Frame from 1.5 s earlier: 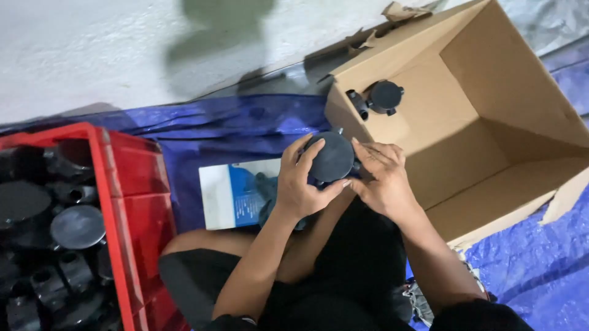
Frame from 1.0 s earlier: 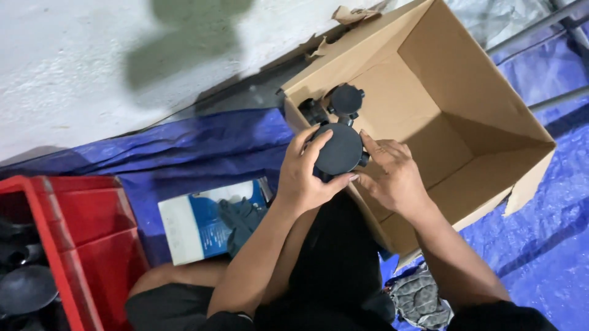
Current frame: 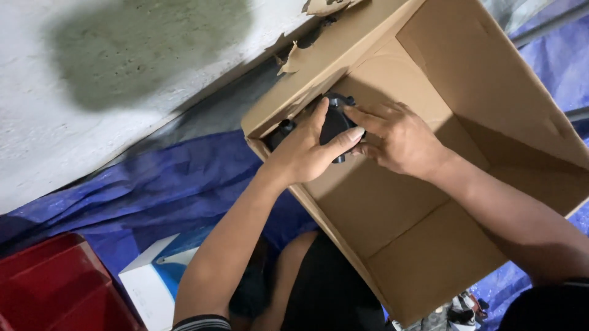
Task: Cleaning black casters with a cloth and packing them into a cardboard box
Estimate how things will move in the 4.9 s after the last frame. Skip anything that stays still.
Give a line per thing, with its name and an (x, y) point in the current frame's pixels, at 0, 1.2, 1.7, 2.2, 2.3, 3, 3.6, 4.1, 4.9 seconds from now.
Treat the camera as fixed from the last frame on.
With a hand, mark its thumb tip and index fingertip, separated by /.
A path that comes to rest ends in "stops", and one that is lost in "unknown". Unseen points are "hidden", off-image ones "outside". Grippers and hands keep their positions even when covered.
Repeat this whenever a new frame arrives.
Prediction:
black round plastic caster: (335, 129) (311, 113) (311, 118) (313, 123) (313, 123) (316, 130) (317, 129) (314, 126) (315, 124)
black round plastic caster: (339, 102) (339, 102) (339, 102) (339, 102) (339, 102) (339, 102) (339, 102) (336, 111) (326, 113)
left hand: (361, 135)/(326, 101) (334, 102)/(321, 116) (329, 105)/(302, 107) (321, 108)/(301, 103) (317, 113)/(302, 105) (308, 122)/(316, 112) (312, 139)/(310, 112) (308, 137)/(308, 119) (300, 129)/(307, 129)
right hand: (356, 154)/(345, 112) (324, 133)/(316, 118) (328, 143)/(310, 110) (324, 132)/(315, 104) (323, 134)/(315, 108) (325, 149)/(312, 109) (330, 140)/(311, 107) (336, 120)/(348, 91) (334, 133)/(321, 87)

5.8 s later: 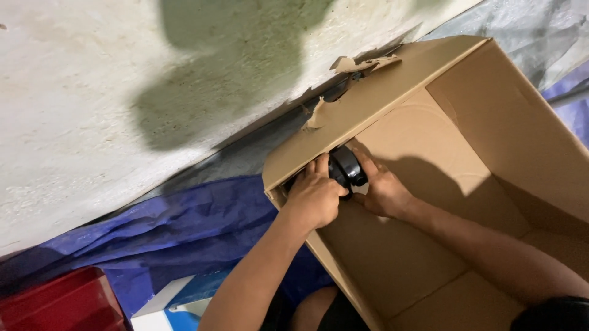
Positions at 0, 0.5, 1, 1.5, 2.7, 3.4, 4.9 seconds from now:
left hand: (336, 198)/(349, 196) (328, 196)/(338, 170) (331, 175)/(340, 148) (342, 154)/(348, 132) (356, 150)/(332, 146) (352, 162)/(334, 149) (351, 160)/(336, 147)
right hand: (350, 197)/(353, 145) (351, 201)/(350, 145) (354, 204)/(347, 144) (338, 197)/(345, 145) (336, 193)/(343, 143) (344, 167)/(348, 144) (349, 170)/(348, 154)

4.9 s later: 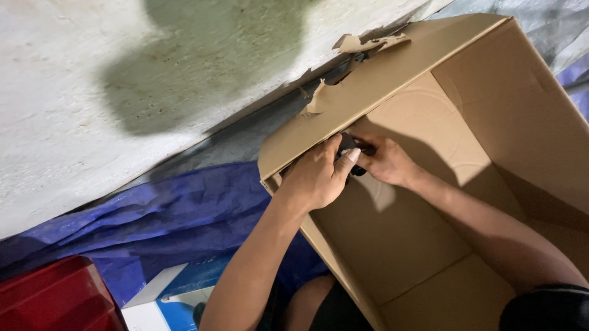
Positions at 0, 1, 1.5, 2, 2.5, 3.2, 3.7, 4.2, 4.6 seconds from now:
black round plastic caster: hidden hidden hidden hidden hidden hidden hidden (314, 188) (324, 181)
black round plastic caster: (352, 152) (352, 152) (351, 151) (354, 155) (348, 154) (347, 156) (350, 152) (341, 151) (372, 141)
left hand: (356, 150)/(339, 135) (369, 156)/(343, 139) (372, 163)/(347, 141) (340, 182)/(343, 143) (345, 178)/(340, 141) (345, 176)/(340, 142) (349, 180)/(346, 143) (307, 246)/(301, 207) outside/(232, 292)
right hand: (351, 159)/(350, 142) (350, 157)/(352, 134) (345, 160)/(350, 134) (349, 167)/(347, 139) (351, 167)/(349, 140) (350, 168)/(346, 140) (353, 168)/(351, 139) (327, 238)/(323, 210) (268, 328)/(258, 303)

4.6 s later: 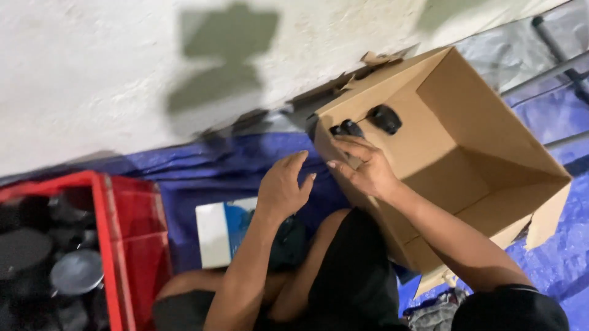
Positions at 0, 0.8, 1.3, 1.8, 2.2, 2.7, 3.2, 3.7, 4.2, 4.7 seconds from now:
left hand: (313, 176)/(306, 152) (247, 230)/(237, 207) (194, 268)/(178, 247) outside outside outside outside outside outside outside
right hand: (330, 162)/(329, 141) (268, 211)/(266, 191) (208, 242)/(202, 223) (105, 321)/(91, 295) outside outside outside outside outside outside

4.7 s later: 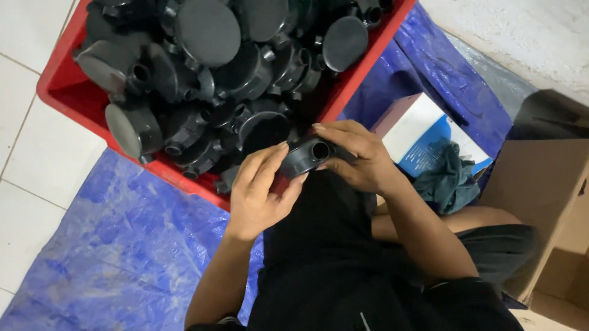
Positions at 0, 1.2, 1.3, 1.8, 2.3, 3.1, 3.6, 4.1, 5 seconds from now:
black round plastic caster: (306, 156) (461, 152) (464, 153) (468, 153) (437, 152) (434, 148) stops
dark teal cloth: (447, 179) (447, 179) (447, 179) (447, 179) (447, 179) (475, 166) (468, 165) (479, 176) (486, 177)
left hand: (301, 174)/(288, 145) (477, 165)/(498, 137) (482, 166)/(505, 137) (486, 166)/(497, 138) (458, 147)/(456, 129) (450, 175)/(459, 127) (438, 170)/(458, 130) (432, 171)/(454, 128) (437, 172)/(452, 128)
right hand: (316, 164)/(315, 129) (497, 168)/(525, 137) (501, 168)/(528, 140) (498, 167)/(521, 146) (458, 173)/(481, 154) (447, 166)/(466, 143) (442, 162)/(446, 154) (451, 165)/(444, 162) (460, 163)/(454, 151)

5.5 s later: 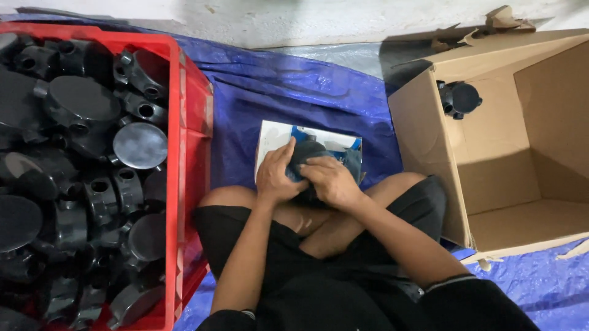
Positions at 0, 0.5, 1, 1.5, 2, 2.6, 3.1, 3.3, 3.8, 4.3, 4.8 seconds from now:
dark teal cloth: (341, 169) (341, 169) (342, 168) (340, 171) (342, 168) (341, 172) (342, 170) (333, 180) stops
right hand: (312, 172)/(299, 170) (313, 173)/(300, 171) (315, 176)/(303, 175) (325, 176)/(316, 169) (321, 179)/(315, 171) (323, 163)/(318, 154) (326, 185)/(310, 176) (323, 159)/(310, 149) (323, 162)/(309, 151) (331, 159)/(312, 152) (323, 155)/(313, 146)

